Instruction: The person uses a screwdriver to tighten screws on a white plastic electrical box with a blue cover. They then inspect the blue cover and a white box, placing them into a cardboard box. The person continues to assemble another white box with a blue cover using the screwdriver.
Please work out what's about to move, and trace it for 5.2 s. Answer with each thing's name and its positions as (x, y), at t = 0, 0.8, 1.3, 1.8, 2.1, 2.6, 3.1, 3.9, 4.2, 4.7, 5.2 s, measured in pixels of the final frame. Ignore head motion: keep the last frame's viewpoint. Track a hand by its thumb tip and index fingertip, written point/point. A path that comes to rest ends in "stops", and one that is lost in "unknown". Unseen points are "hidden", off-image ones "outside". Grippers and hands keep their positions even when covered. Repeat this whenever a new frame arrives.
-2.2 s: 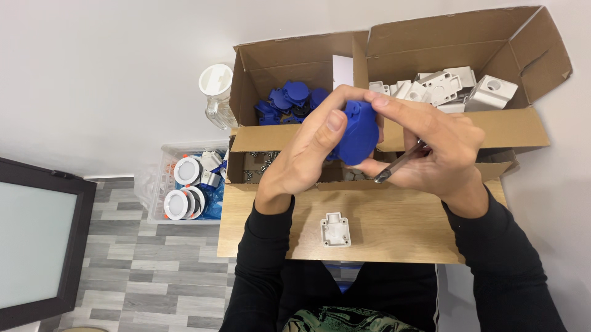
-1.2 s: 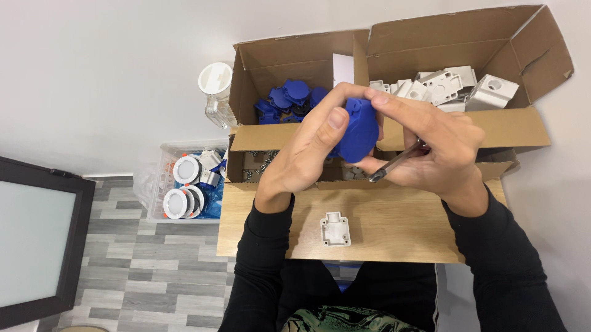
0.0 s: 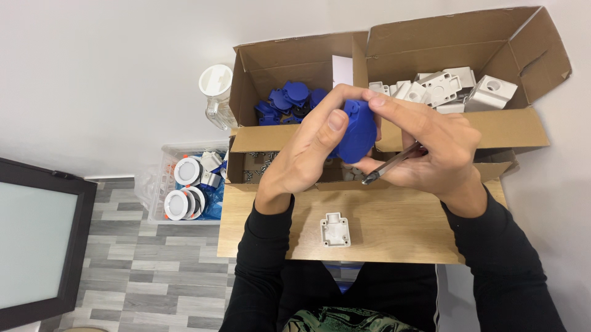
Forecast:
blue socket cover with hinged lid: (356, 132) (356, 132) (356, 131) (356, 131) (356, 130) (357, 131) (356, 132) (357, 132) (357, 131) (357, 132) (353, 148)
left hand: (342, 116)/(380, 104) (342, 115)/(381, 105) (343, 116)/(380, 104) (343, 115)/(380, 105) (343, 115)/(381, 105) (343, 115)/(380, 102) (345, 115)/(380, 104) (347, 117)/(379, 106) (346, 115)/(379, 105) (349, 116)/(378, 106) (332, 111)/(377, 142)
right hand: (348, 156)/(377, 100) (350, 158)/(378, 101) (349, 157)/(377, 103) (349, 157)/(377, 103) (349, 157)/(377, 103) (352, 159)/(376, 103) (354, 163)/(375, 103) (348, 156)/(374, 107) (347, 153)/(374, 107) (355, 161)/(373, 109) (417, 155)/(390, 121)

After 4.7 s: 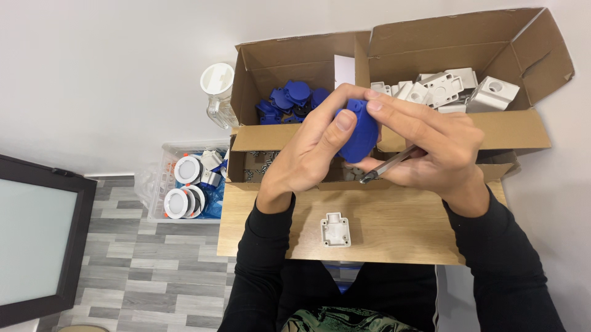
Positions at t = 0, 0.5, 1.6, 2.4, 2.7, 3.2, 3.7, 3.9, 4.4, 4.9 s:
blue socket cover with hinged lid: (359, 131) (355, 147) (356, 143) (355, 129) (359, 125) (335, 98) (289, 87) (290, 94) (276, 101) (280, 103)
open white plastic electrical box: (335, 231) (335, 231) (335, 231) (335, 231) (335, 231) (335, 231) (335, 231) (330, 231) (331, 238) (337, 175)
orange-handled screwdriver: (403, 155) hidden (405, 174) (426, 154) (433, 156) (423, 145) (347, 201) (342, 222) (347, 224) (374, 180)
left hand: (352, 115)/(381, 105) (335, 110)/(379, 142) (352, 145)/(382, 112) (366, 132)/(371, 100) (391, 175)/(375, 83) (344, 117)/(341, 74) (284, 100)/(285, 73) (291, 108)/(288, 80) (285, 92)/(275, 77) (340, 116)/(328, 95)
right hand: (357, 160)/(375, 108) (419, 155)/(393, 120) (351, 160)/(375, 122) (385, 140)/(397, 97) (387, 124)/(396, 111) (379, 122)/(397, 95) (323, 210)/(316, 195) (328, 243)/(326, 223) (346, 248)/(324, 224) (351, 203)/(338, 154)

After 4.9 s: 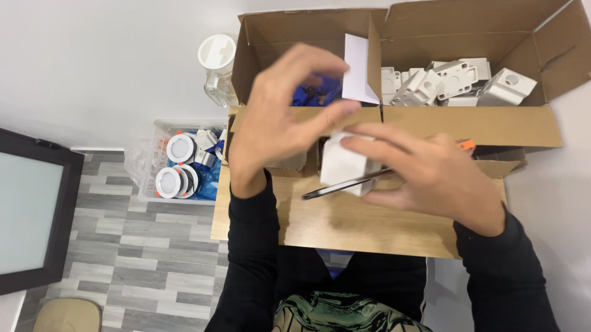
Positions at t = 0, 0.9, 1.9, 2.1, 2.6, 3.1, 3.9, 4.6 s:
blue socket cover with hinged lid: (287, 83) (307, 91) stops
open white plastic electrical box: (346, 166) (421, 165) (421, 166) (418, 163) (423, 159) (418, 148) (422, 141) (425, 168)
orange-handled screwdriver: (383, 172) (440, 193) (447, 199) (445, 198) (431, 197) (412, 195) (415, 191) (448, 205)
left hand: (358, 102)/(346, 77) (382, 182)/(409, 100) (387, 211)/(412, 108) (388, 195)/(411, 107) (401, 197)/(423, 121) (400, 181)/(411, 115) (396, 165)/(416, 114) (398, 197)/(401, 138)
right hand: (357, 195)/(348, 143) (382, 182)/(420, 127) (393, 192)/(424, 114) (394, 193)/(415, 134) (428, 156)/(408, 156) (437, 152)/(403, 152) (434, 145)/(403, 152) (408, 175)/(460, 164)

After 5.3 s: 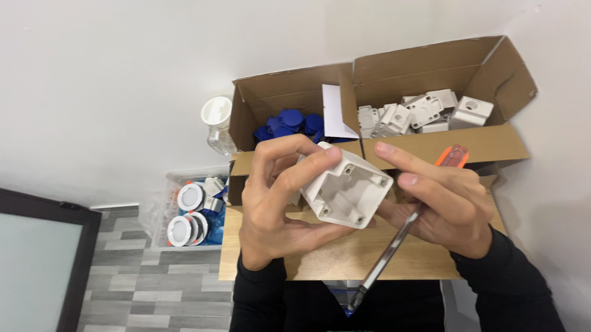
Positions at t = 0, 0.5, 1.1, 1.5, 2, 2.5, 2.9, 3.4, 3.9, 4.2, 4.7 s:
open white plastic electrical box: (346, 187) (342, 191) (338, 197) (350, 202) stops
orange-handled screwdriver: (411, 219) (413, 226) (409, 227) stops
left hand: (368, 213)/(332, 150) (372, 231)/(318, 159) (375, 241)/(300, 190) (376, 227)/(315, 203) (386, 230)/(316, 201) (388, 242)/(314, 200) (389, 244)/(314, 201) (387, 245)/(315, 199) (383, 242)/(315, 200) (383, 237)/(314, 198) (389, 238)/(316, 196)
right hand: (374, 197)/(412, 179) (364, 216)/(411, 187) (375, 208)/(398, 190) (377, 225)/(395, 195) (376, 223)/(394, 194) (369, 228)/(392, 195) (364, 230)/(391, 194) stops

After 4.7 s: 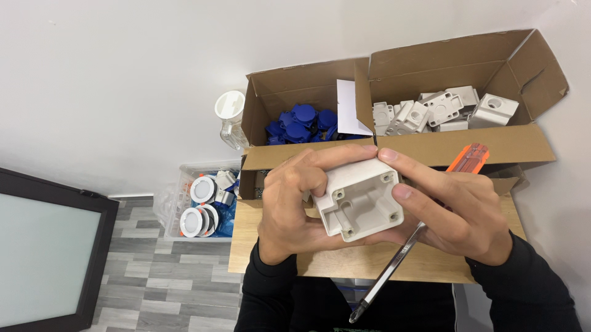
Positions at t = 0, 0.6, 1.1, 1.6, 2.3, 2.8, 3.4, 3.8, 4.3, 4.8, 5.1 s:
open white plastic electrical box: (360, 200) (349, 186) (362, 165) (371, 148) (405, 98) (392, 82) (379, 101) (379, 101) hidden hidden hidden
orange-handled screwdriver: (420, 228) (420, 230) (425, 192) (421, 171) (450, 125) (427, 97) (425, 102) (411, 116) (359, 210) (413, 224) (429, 234)
left hand: (400, 238)/(326, 192) (363, 225)/(321, 158) (332, 177)/(360, 143) (372, 184)/(355, 120) (376, 117)/(372, 106) (355, 103)/(349, 103) (315, 107)/(309, 108) (213, 152)/(212, 149) (200, 205)/(191, 206) (232, 216)/(217, 213) (235, 206)/(219, 201)
right hand: (374, 229)/(401, 190) (361, 234)/(393, 182) (375, 204)/(395, 139) (386, 179)/(389, 111) (412, 120)/(426, 69) (381, 94)/(415, 94) (390, 88)/(403, 93) (399, 115)/(391, 106) (350, 213)/(340, 207) (399, 216)/(392, 219) (412, 228)/(409, 231)

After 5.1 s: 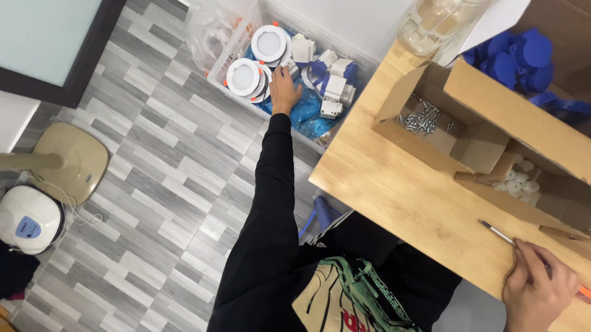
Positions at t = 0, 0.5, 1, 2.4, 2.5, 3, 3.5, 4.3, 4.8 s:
assembled white box with blue cover: (289, 70) (286, 74) (293, 86) (430, 235) (428, 235) (438, 237) (429, 236) (438, 239) (432, 244)
left hand: (301, 84)/(287, 67) (294, 80)/(287, 65) (305, 90)/(294, 75) (488, 269)/(503, 264) (489, 268)/(503, 262) (496, 274)/(508, 279) (502, 264)/(507, 261) (503, 269)/(501, 255) (492, 266)/(499, 257)
right hand: (524, 243)/(518, 242) (523, 242)/(517, 242) (516, 234)/(515, 231) (452, 260)/(491, 243) (451, 259)/(490, 242) (467, 259)/(494, 240) (465, 253)/(495, 238) (453, 248)/(485, 236) (454, 247)/(488, 238)

